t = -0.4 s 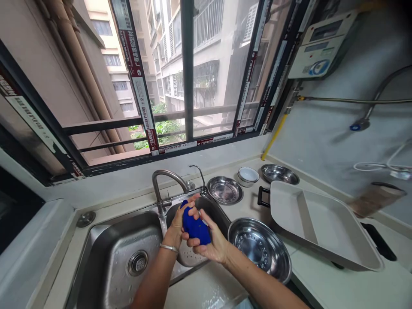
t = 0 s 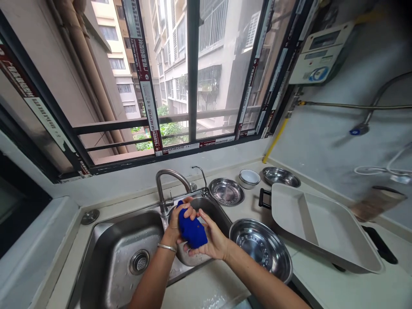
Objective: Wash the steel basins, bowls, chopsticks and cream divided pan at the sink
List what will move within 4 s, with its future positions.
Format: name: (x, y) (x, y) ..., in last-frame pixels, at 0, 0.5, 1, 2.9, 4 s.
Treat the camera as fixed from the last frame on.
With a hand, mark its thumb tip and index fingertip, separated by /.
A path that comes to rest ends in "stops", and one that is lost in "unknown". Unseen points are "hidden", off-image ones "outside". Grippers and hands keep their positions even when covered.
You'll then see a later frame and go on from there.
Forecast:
blue cloth: (192, 229) (184, 235) (179, 230) (193, 231) (205, 240)
left hand: (188, 205)/(190, 202) (180, 212)/(180, 215) (175, 210)/(175, 211) unknown
right hand: (199, 210)/(185, 233) (194, 240)/(188, 232) (203, 232)/(200, 230) (197, 225)/(196, 231) (228, 214)/(228, 224)

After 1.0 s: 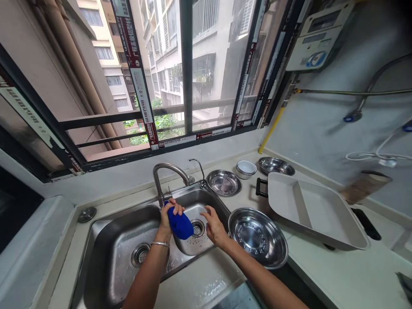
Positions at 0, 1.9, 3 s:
blue cloth: (180, 223) (193, 223) (206, 231)
right hand: (202, 224)/(200, 222) (197, 217)/(196, 223) (228, 205)/(228, 214)

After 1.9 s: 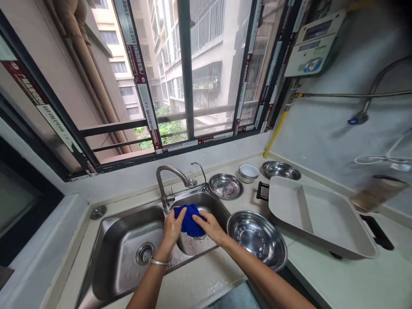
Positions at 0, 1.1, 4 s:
blue cloth: (190, 221) (197, 226) (177, 222)
right hand: (193, 215)/(193, 221) (219, 203)/(220, 212) (205, 239)/(199, 234)

